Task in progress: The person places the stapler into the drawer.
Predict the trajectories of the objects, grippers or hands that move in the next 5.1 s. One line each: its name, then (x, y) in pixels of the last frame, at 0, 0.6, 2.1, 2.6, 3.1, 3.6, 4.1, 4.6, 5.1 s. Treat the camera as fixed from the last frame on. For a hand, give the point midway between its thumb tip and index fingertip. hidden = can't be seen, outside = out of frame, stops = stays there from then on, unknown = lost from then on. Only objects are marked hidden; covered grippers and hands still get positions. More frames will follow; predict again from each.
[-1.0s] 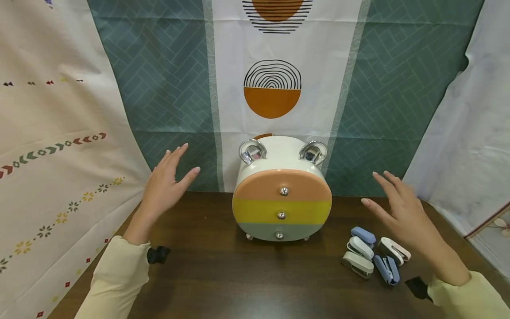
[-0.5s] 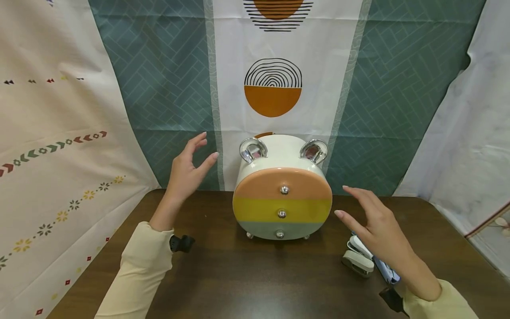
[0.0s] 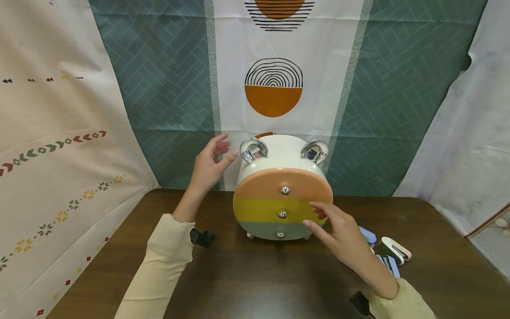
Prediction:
yellow drawer: (282, 211) (282, 211) (283, 210) (283, 214) (286, 220) (287, 226) (286, 231) (287, 234) (288, 236)
left hand: (230, 143) (242, 148) stops
right hand: (307, 215) (283, 219) (281, 219) (283, 226) (286, 239) (287, 253) (286, 264) (285, 272) (286, 275)

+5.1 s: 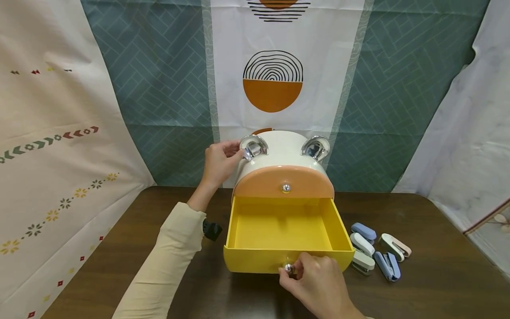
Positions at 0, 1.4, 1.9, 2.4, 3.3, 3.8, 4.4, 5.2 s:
pale gray-green stapler: (362, 261) (362, 261) (362, 261) (362, 261) (362, 262) (367, 252) (383, 245) (364, 233)
right hand: (287, 276) (320, 294) (354, 272) (362, 260) (363, 261) (373, 253) (395, 242) (378, 230)

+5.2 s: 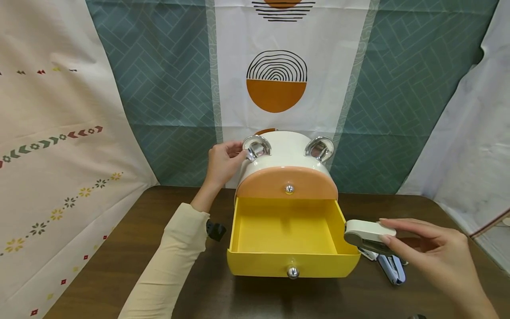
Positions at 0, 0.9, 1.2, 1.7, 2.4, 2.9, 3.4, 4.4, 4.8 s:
pale gray-green stapler: (370, 237) (307, 236) (297, 238) (289, 243) (293, 247) stops
right hand: (384, 233) (311, 230) (299, 232) (289, 239) (295, 246) (295, 243) (325, 222) (373, 230) (372, 242)

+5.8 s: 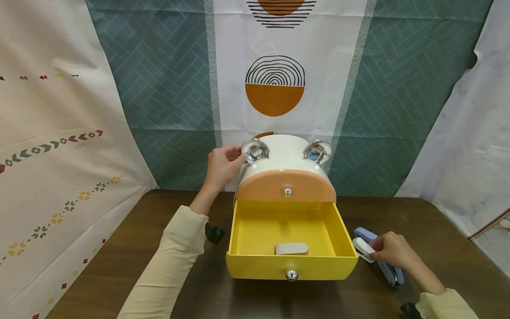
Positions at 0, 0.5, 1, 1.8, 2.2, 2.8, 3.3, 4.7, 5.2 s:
white stapler: (364, 249) (366, 248) (372, 239) (372, 228) (336, 232) (275, 240) (256, 245) (253, 250) (253, 250)
right hand: (369, 254) (370, 253) (378, 244) (379, 230) (343, 233) (278, 240) (254, 246) (253, 244) (289, 229)

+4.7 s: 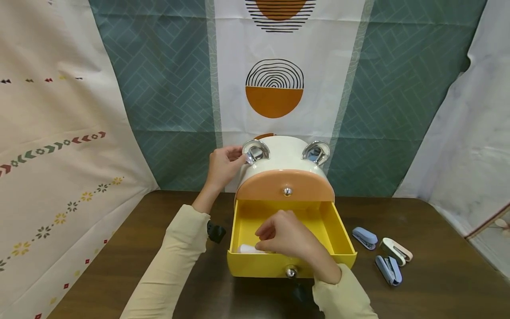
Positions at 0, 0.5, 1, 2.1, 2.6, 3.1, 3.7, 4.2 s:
blue stapler: (388, 270) (388, 270) (388, 270) (388, 270) (385, 268) (387, 259) (389, 248) (372, 231)
right hand: (254, 243) (289, 227) (348, 219) (390, 262) (389, 274) unknown

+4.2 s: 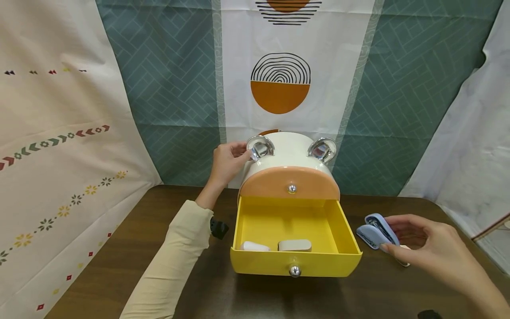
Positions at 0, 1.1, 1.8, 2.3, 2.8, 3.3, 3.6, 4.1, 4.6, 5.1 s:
blue stapler: (381, 232) (311, 218) (303, 230) (303, 235) stops
right hand: (381, 235) (309, 221) (303, 235) (304, 236) (339, 207) (373, 220) (379, 229) (373, 236) (370, 237) (378, 231)

